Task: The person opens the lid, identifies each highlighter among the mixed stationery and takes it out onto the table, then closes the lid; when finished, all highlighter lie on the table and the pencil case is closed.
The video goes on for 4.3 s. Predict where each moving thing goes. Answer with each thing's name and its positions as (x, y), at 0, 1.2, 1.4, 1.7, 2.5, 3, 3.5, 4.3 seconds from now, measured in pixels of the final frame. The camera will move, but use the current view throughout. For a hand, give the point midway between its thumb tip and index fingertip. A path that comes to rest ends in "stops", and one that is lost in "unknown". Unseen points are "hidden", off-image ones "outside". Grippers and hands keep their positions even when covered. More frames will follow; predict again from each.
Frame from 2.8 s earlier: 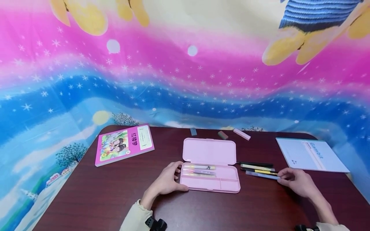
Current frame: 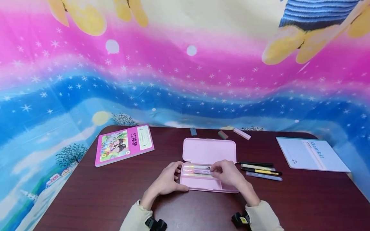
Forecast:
pink highlighter: (200, 171) (201, 171) (201, 171) (201, 171) (214, 164) (227, 159) (248, 168) (264, 179)
right hand: (208, 172) (209, 170) (208, 169) (209, 170) (224, 164) (240, 158) (258, 167) (277, 180)

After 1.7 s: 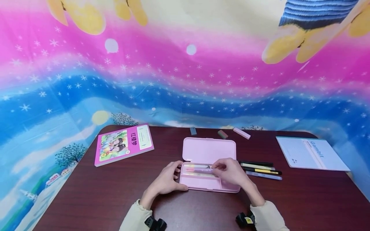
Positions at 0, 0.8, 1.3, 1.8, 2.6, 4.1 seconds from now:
pink highlighter: (201, 170) (214, 163) (227, 158) (248, 167) (264, 178) (267, 181)
right hand: (209, 170) (223, 163) (240, 158) (258, 166) (277, 179) (281, 181)

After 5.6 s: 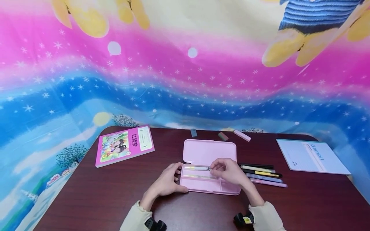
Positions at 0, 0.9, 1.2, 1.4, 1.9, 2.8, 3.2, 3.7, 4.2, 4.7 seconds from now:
pale yellow highlighter: (200, 176) (200, 177) (201, 177) (202, 177) (203, 175) (204, 167) (211, 156) (219, 156) (237, 166) (255, 180)
right hand: (207, 171) (210, 178) (212, 179) (213, 180) (212, 179) (212, 167) (218, 158) (230, 158) (247, 167) (268, 181)

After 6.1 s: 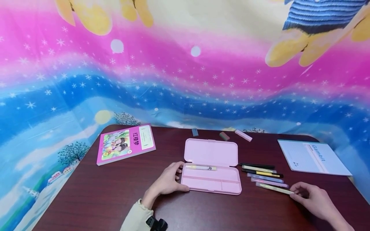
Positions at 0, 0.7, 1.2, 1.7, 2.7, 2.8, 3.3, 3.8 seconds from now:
right hand: (287, 193) (286, 188) (250, 173) (214, 165) (204, 171) stops

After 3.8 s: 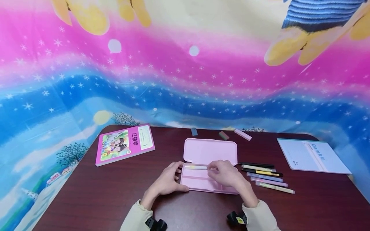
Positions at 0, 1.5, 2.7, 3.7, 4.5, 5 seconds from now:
cream highlighter with black print: (200, 167) (199, 173) (205, 170) (246, 169) (266, 190) (270, 190)
right hand: (205, 172) (208, 178) (213, 170) (256, 169) (280, 193) (282, 193)

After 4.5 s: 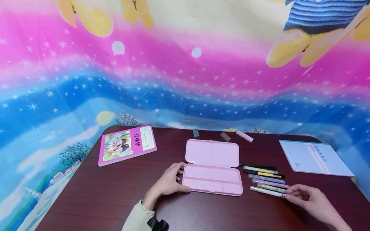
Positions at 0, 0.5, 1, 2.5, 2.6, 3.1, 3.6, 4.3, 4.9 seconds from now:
pink pencil case: (213, 167) (213, 167) (213, 167) (213, 167) (213, 167) (213, 168) (213, 172) (213, 177) (212, 178)
cream highlighter with black print: (268, 192) (272, 192) (273, 192) (287, 197) stops
left hand: (186, 177) (186, 177) (186, 177) (186, 177) (186, 177) (186, 177) (186, 177) (185, 168) (185, 174)
right hand: (282, 195) (284, 195) (285, 194) (235, 152) (235, 153) (237, 151) (240, 157) (237, 178) (233, 180)

